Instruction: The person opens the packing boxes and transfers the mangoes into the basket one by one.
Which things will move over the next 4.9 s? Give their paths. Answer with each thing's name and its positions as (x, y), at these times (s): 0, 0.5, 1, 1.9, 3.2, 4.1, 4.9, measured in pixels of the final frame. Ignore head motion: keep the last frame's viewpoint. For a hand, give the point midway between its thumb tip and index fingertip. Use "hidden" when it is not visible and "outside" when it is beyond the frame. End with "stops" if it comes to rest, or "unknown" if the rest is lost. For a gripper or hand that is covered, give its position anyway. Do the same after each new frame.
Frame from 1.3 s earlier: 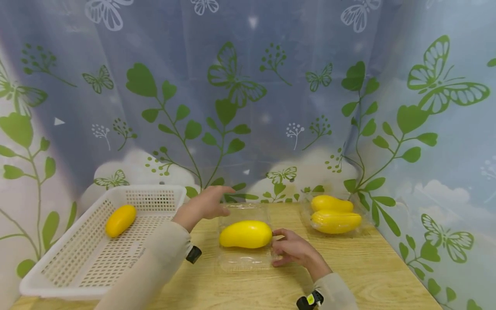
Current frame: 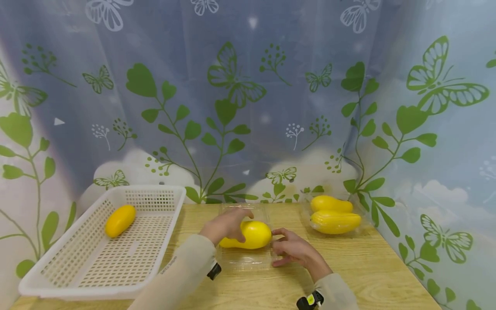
large yellow mango: (246, 235) (246, 235) (246, 235) (247, 231) (238, 226) (225, 222) (208, 213)
left hand: (249, 226) (249, 227) (249, 229) (249, 225) (242, 221) (230, 217) (214, 209)

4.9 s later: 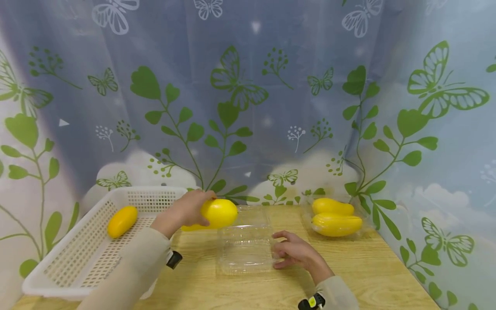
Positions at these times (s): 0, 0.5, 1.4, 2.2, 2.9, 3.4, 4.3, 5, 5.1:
large yellow mango: (210, 214) (194, 205) (170, 201) (156, 205) (154, 209) (154, 212) (155, 217) stops
left hand: (216, 210) (201, 200) (178, 197) (163, 200) (160, 204) (161, 208) stops

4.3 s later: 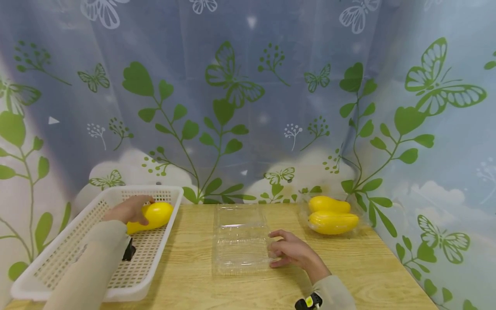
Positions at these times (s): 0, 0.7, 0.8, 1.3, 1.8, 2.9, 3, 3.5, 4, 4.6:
left hand: (155, 210) (156, 209) (156, 209) (154, 209) (153, 210) (159, 205) (162, 204) (184, 204) (213, 217) (221, 233)

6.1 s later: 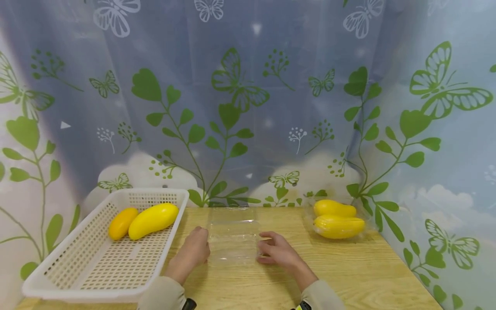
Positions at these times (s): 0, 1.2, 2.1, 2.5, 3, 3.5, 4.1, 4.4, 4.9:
left hand: (208, 241) (216, 221) (236, 213) (271, 221) (282, 226) (293, 225) (304, 221) (307, 221) (302, 220)
right hand: (260, 235) (263, 229) (276, 221) (296, 215) (320, 205) (347, 201) (353, 205) (352, 208) (343, 212)

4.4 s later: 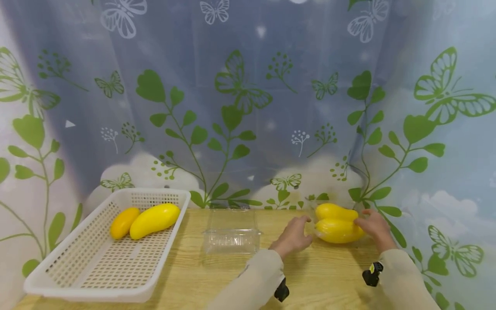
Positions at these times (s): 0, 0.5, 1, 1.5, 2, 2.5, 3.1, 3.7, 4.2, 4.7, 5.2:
clear plastic box of two mangoes: (337, 224) (332, 229) (323, 233) (311, 236) (303, 236) (296, 238) stops
left hand: (308, 224) (303, 224) (292, 227) (280, 228) (272, 230) (267, 232) stops
right hand: (354, 212) (345, 216) (336, 219) (326, 221) (319, 223) (313, 225) stops

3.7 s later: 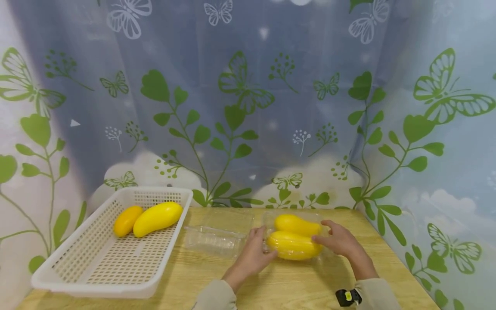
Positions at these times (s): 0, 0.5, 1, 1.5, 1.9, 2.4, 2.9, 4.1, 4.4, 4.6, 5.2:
right hand: (313, 225) (313, 225) (313, 225) (314, 227) (310, 233) (312, 234) (309, 236) (306, 236) (306, 238) stops

